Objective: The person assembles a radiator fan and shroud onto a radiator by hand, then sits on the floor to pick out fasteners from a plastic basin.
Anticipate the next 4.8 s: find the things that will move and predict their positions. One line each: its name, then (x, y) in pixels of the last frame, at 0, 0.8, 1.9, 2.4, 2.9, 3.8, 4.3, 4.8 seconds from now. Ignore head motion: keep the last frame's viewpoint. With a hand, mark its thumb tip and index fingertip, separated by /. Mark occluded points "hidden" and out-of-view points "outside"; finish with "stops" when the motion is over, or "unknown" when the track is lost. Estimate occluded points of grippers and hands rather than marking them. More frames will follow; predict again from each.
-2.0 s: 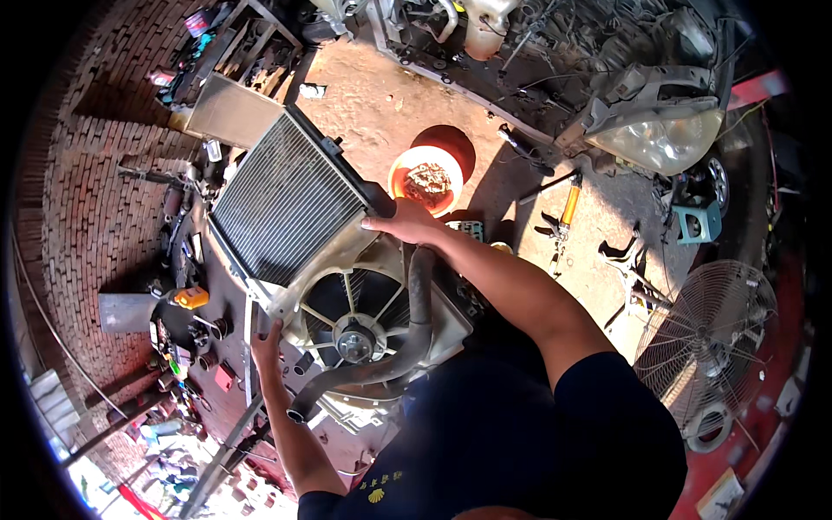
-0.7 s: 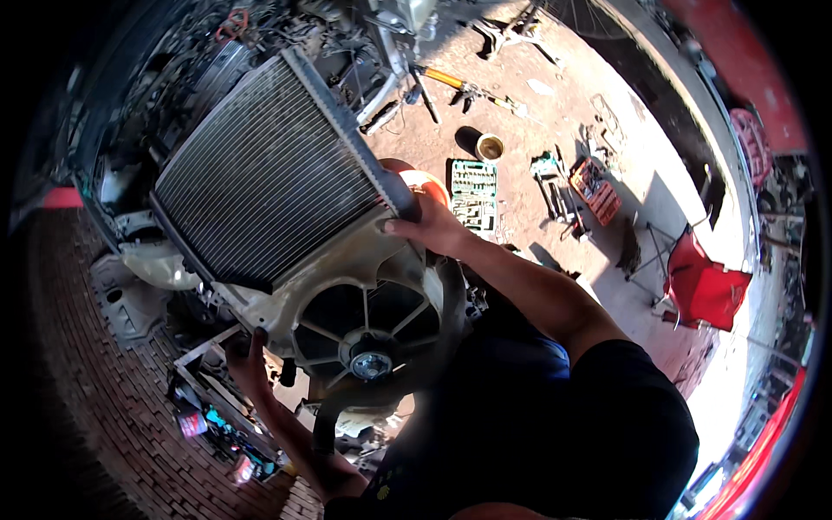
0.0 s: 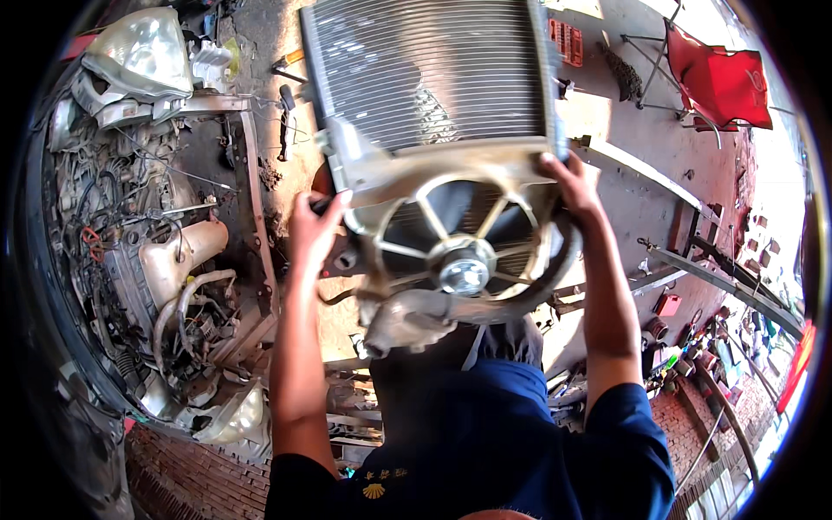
radiator with fan and shroud: (439, 162) (500, 172) (471, 162) (459, 162) stops
left hand: (346, 196)/(322, 204) (455, 202)/(444, 209) (444, 199)/(440, 208) (433, 213)/(422, 212) (346, 331)/(340, 327) (338, 216)/(341, 215) (320, 164)/(320, 162) (325, 249)/(326, 236)
right hand: (544, 157)/(543, 154) (564, 157)/(570, 148) (509, 138)/(512, 133) (505, 163)/(511, 155) (452, 342)/(467, 343) (397, 219)/(403, 221) (409, 201)/(415, 196) (404, 241)/(411, 222)

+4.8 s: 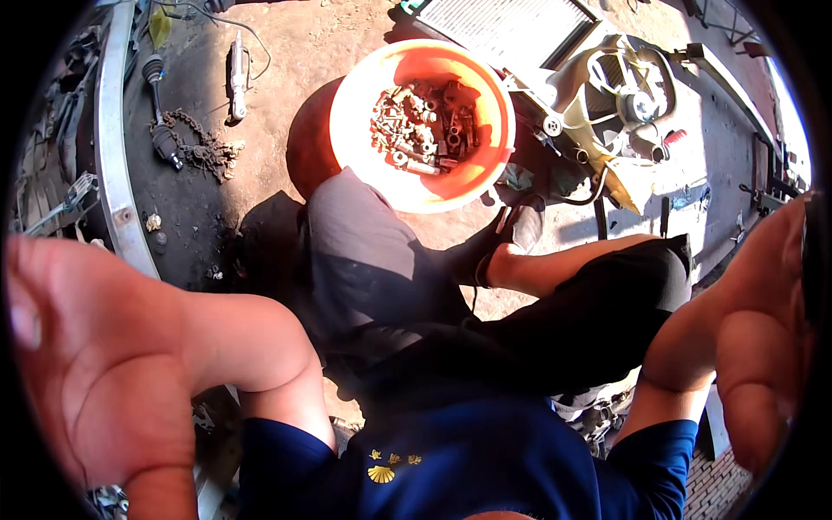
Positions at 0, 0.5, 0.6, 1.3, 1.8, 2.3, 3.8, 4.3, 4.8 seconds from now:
small metal bolt: hidden hidden hidden hidden hidden hidden (479, 145) (525, 112) hidden
right hand: (705, 202)/(707, 110) (672, 215)/(698, 152) (681, 208)/(710, 148) (614, 192)/(607, 155) (576, 248)/(559, 206) (570, 267)/(557, 223) (485, 155)/(479, 142) (526, 123)/(525, 114) (526, 103)/(529, 95)

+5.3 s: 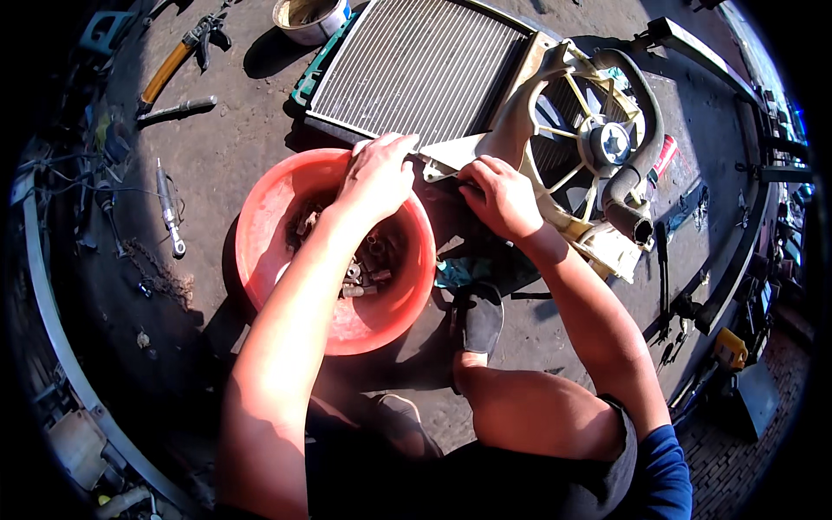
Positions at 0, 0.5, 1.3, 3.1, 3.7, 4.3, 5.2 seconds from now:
left hand: (404, 161)/(408, 136) (421, 177)/(421, 143) (356, 199)/(349, 162) (218, 311)/(209, 284) (225, 304)/(216, 278) (221, 305)/(213, 278) (229, 294)/(223, 269)
right hand: (466, 191)/(467, 178) (457, 185)/(457, 171) (436, 177)/(438, 174) (434, 166)/(450, 159) (439, 167)/(442, 160) (445, 168)/(451, 162) (433, 166)/(455, 160)

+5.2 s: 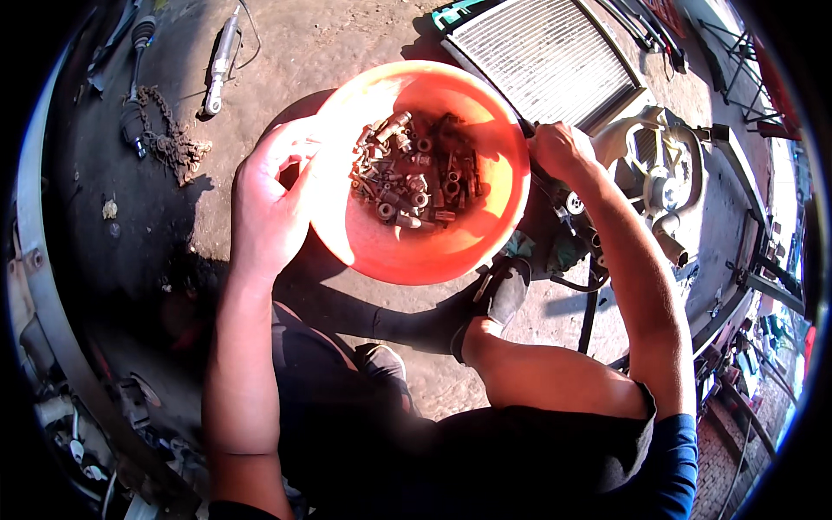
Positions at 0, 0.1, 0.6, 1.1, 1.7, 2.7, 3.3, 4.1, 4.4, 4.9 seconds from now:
small metal bolt: hidden hidden hidden hidden hidden hidden hidden hidden (401, 185) (465, 236)
left hand: (323, 152)/(324, 122) (328, 152)/(329, 122) (339, 152)/(334, 126) (328, 154)/(328, 127) (334, 150)/(331, 129) (326, 153)/(324, 123) (326, 156)/(328, 133) (396, 191)/(391, 186) (403, 193)/(402, 186) (453, 240)/(457, 233)
right hand: (531, 142)/(547, 147) (535, 145)/(546, 147) (539, 148)/(545, 151) (539, 143)/(543, 142) (538, 145)/(545, 144) (538, 141)/(546, 145) (536, 143)/(546, 142) (506, 197)/(517, 194) (494, 216)/(491, 205) (477, 244)/(473, 237)

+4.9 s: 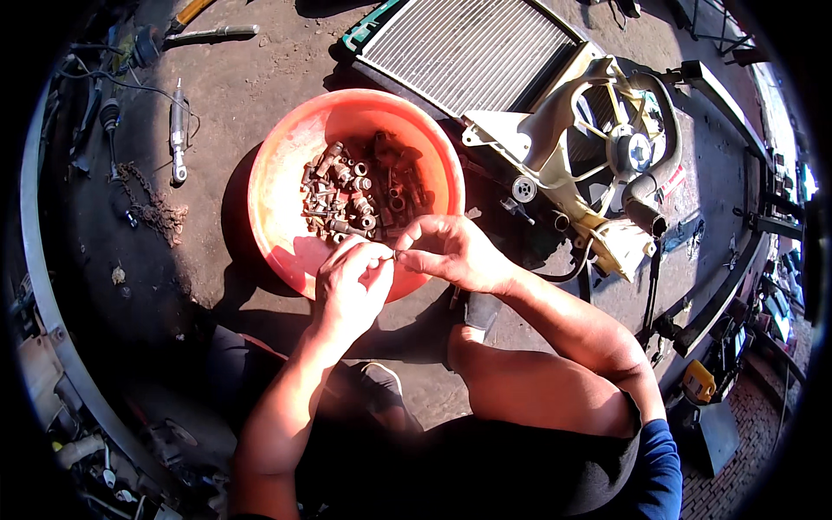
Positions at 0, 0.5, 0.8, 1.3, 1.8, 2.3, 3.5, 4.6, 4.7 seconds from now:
small metal bolt: (394, 255) (473, 139) hidden hidden hidden hidden hidden hidden hidden
left hand: (386, 261)/(385, 254) (295, 280)/(287, 247) (291, 278)/(284, 249) (280, 262)/(273, 239) (297, 255)/(290, 231) (291, 255)/(287, 232) (515, 251)/(518, 212) (492, 200)/(499, 181) (461, 146)/(467, 132)
right hand: (405, 261)/(402, 255) (483, 144)/(485, 139) (474, 137)/(479, 134) (472, 138)/(483, 135) (473, 141)/(474, 135) (474, 145)/(471, 135) (471, 144)/(472, 139) (492, 146)/(492, 134) (491, 146)/(489, 134)

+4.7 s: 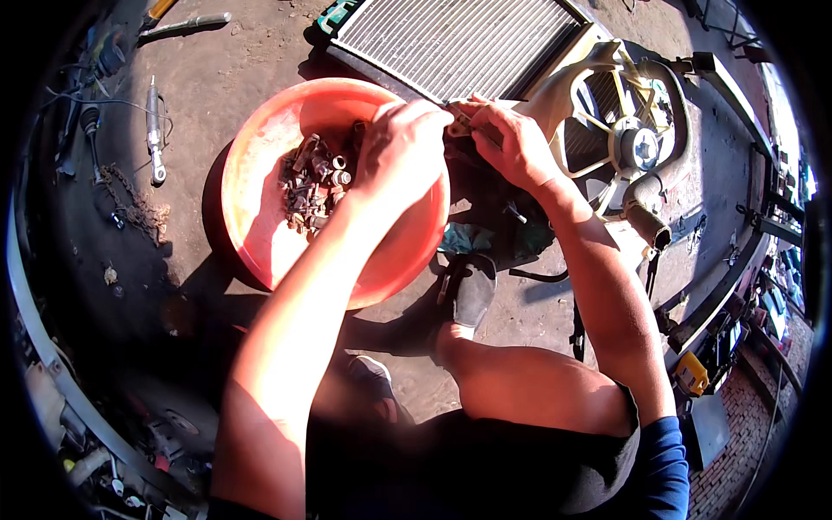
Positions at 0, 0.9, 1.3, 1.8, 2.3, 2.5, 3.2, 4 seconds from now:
left hand: (449, 137)/(456, 121) (452, 106)/(452, 100) (451, 97)/(451, 98) (454, 103)/(450, 99) (452, 101)/(452, 98) (453, 96)/(455, 94) (455, 99)/(454, 98) (457, 104)/(447, 95)
right hand: (482, 137)/(481, 124) (460, 130)/(467, 130) (461, 121)/(468, 122) (461, 126)/(469, 129) (459, 132)/(465, 131) stops

